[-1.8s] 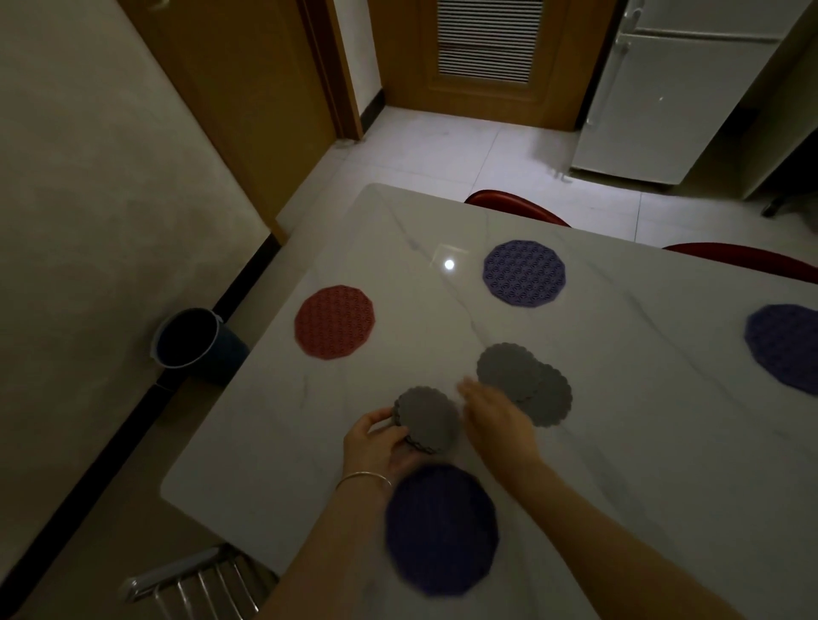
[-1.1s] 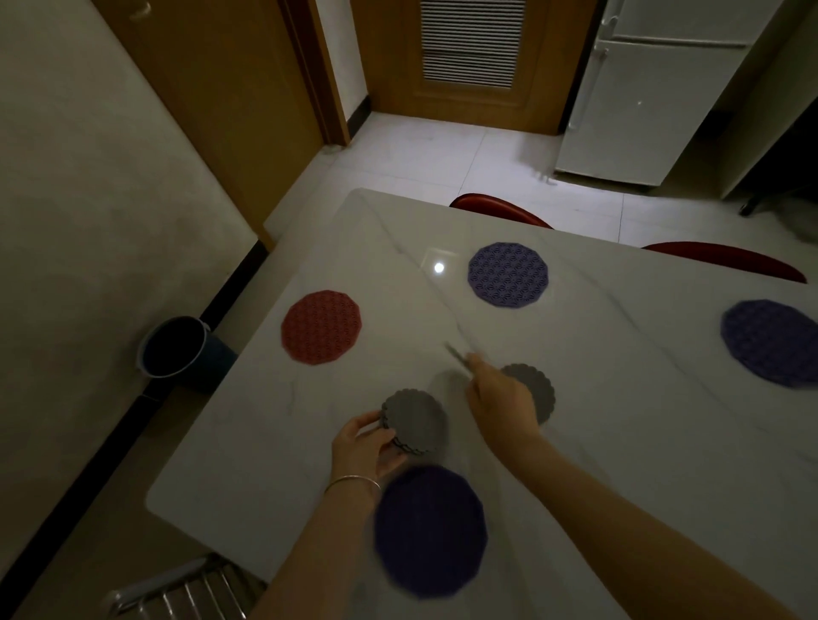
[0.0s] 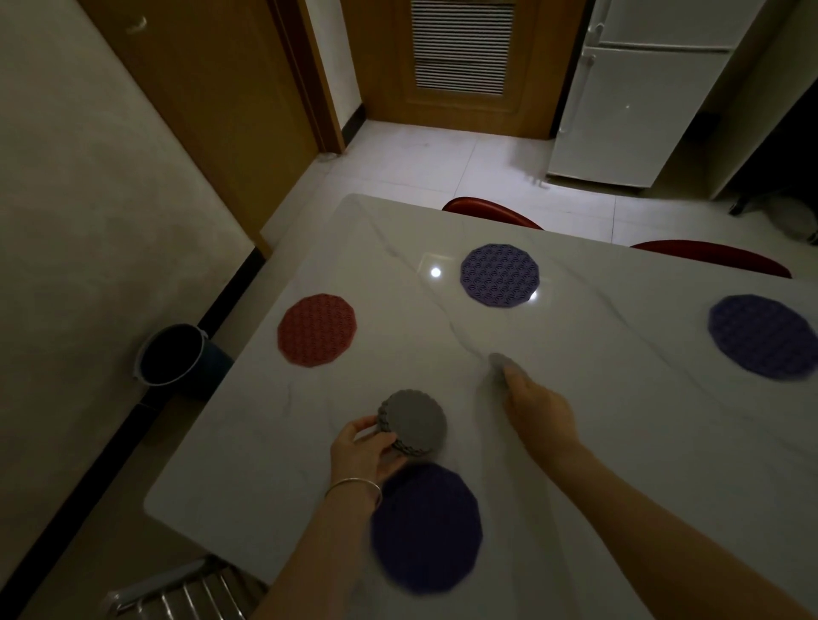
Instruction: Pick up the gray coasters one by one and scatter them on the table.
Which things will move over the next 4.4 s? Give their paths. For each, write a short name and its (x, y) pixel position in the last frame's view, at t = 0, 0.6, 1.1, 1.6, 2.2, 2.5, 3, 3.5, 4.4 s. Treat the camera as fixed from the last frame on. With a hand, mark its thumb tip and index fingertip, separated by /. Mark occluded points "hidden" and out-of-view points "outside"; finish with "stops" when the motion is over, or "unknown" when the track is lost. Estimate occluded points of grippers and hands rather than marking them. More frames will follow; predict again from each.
gray scalloped coaster: (507, 372) (421, 420) (469, 438) outside outside outside (563, 609) outside outside
gray scalloped coaster: (414, 419) hidden hidden hidden (481, 596) (373, 571) (396, 596) outside outside
gray scalloped coaster: (412, 424) (413, 425) (452, 431) outside (478, 600) (372, 570) (393, 595) outside outside
left hand: (397, 439)/(385, 422) (403, 438)/(387, 424) (439, 441)/(426, 422) outside/(586, 585) (440, 613)/(435, 567) (334, 591)/(328, 557) (355, 619)/(351, 579) outside outside
right hand: (522, 413)/(512, 385) (420, 452)/(407, 415) (477, 457)/(453, 422) outside outside outside outside outside outside

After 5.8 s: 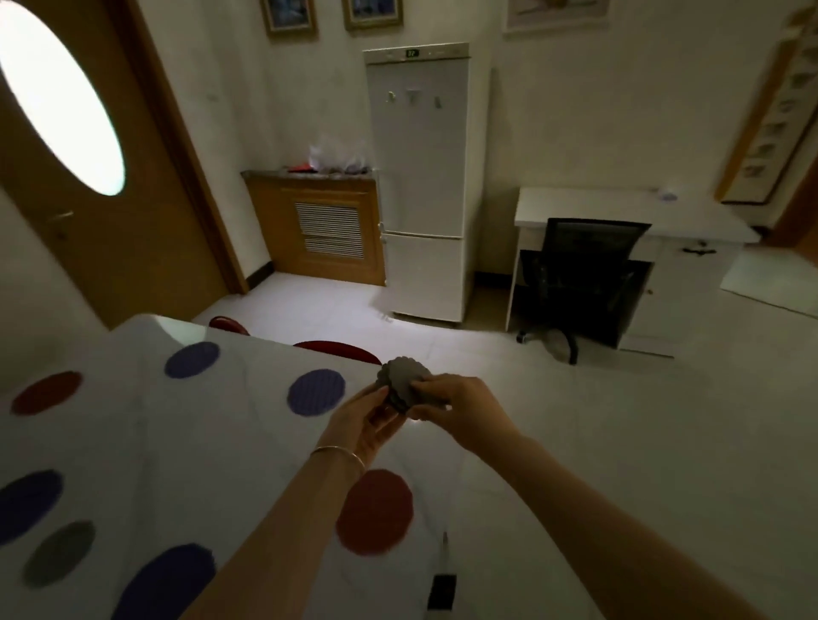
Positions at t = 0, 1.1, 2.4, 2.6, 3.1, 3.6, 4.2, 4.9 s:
gray scalloped coaster: (408, 381) (374, 370) (409, 428) stops
gray scalloped coaster: hidden hidden (380, 451) (368, 407) (338, 287) (304, 270) (226, 321) (256, 375)
gray scalloped coaster: (403, 386) (376, 366) (387, 443) (374, 399) (344, 281) (312, 261) (235, 318) (284, 360)
left hand: (386, 394)/(396, 385) (369, 370)/(357, 370) (391, 455)/(371, 459) (375, 412)/(359, 413) (348, 284)/(331, 288) (310, 260)/(298, 264) (235, 321)/(225, 323) (295, 358)/(291, 367)
right hand: (412, 412)/(407, 384) (387, 356)/(373, 357) (433, 429)/(409, 425) (401, 385)/(377, 370) (361, 284)/(345, 280) (318, 253)/(316, 261) (234, 303)/(229, 307) (263, 357)/(266, 364)

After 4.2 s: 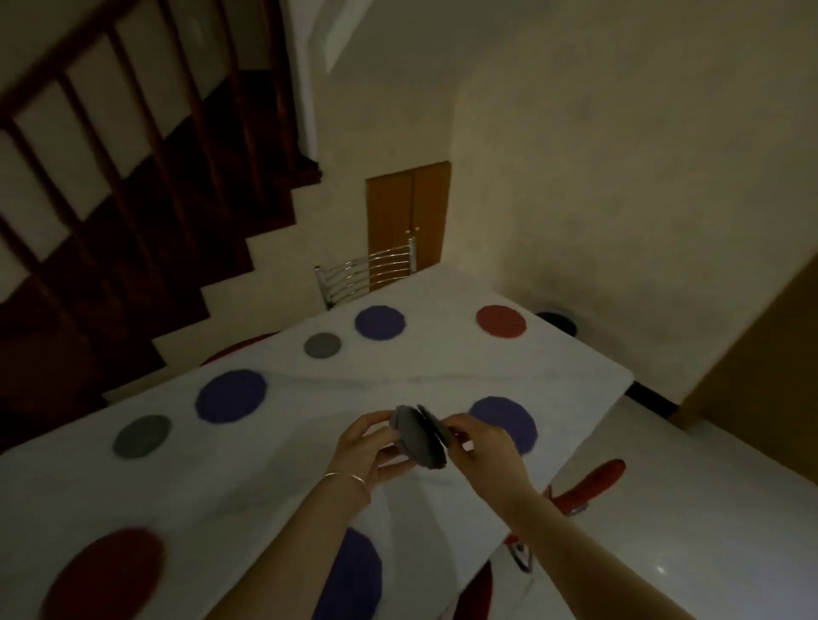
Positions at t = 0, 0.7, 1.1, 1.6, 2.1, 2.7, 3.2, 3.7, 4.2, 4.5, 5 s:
gray scalloped coaster: (435, 431) (416, 491) (422, 501) stops
gray scalloped coaster: hidden (346, 520) (354, 533) (446, 403) (530, 335) (546, 390) (558, 385) (547, 378) stops
gray scalloped coaster: (417, 437) (354, 517) (361, 530) (449, 402) (521, 344) (527, 371) (534, 358) (555, 269) (539, 248) (513, 252) (461, 283)
left hand: (404, 436)/(403, 422) (335, 533)/(323, 521) (345, 552)/(331, 539) (440, 408)/(432, 394) (509, 349)/(506, 337) (524, 378)/(511, 371) (529, 366)/(518, 359) (546, 279)/(533, 275) (539, 259)/(529, 253) (527, 263)/(506, 257) (473, 286)/(453, 290)
right hand: (451, 438)/(442, 431) (432, 502)/(422, 506) (437, 511)/(419, 509) (461, 423)/(446, 400) (551, 334)/(543, 321) (572, 390)/(550, 387) (572, 369)/(550, 360) (574, 276)/(562, 261) (553, 250)/(538, 244) (525, 257)/(508, 250) (473, 285)/(458, 279)

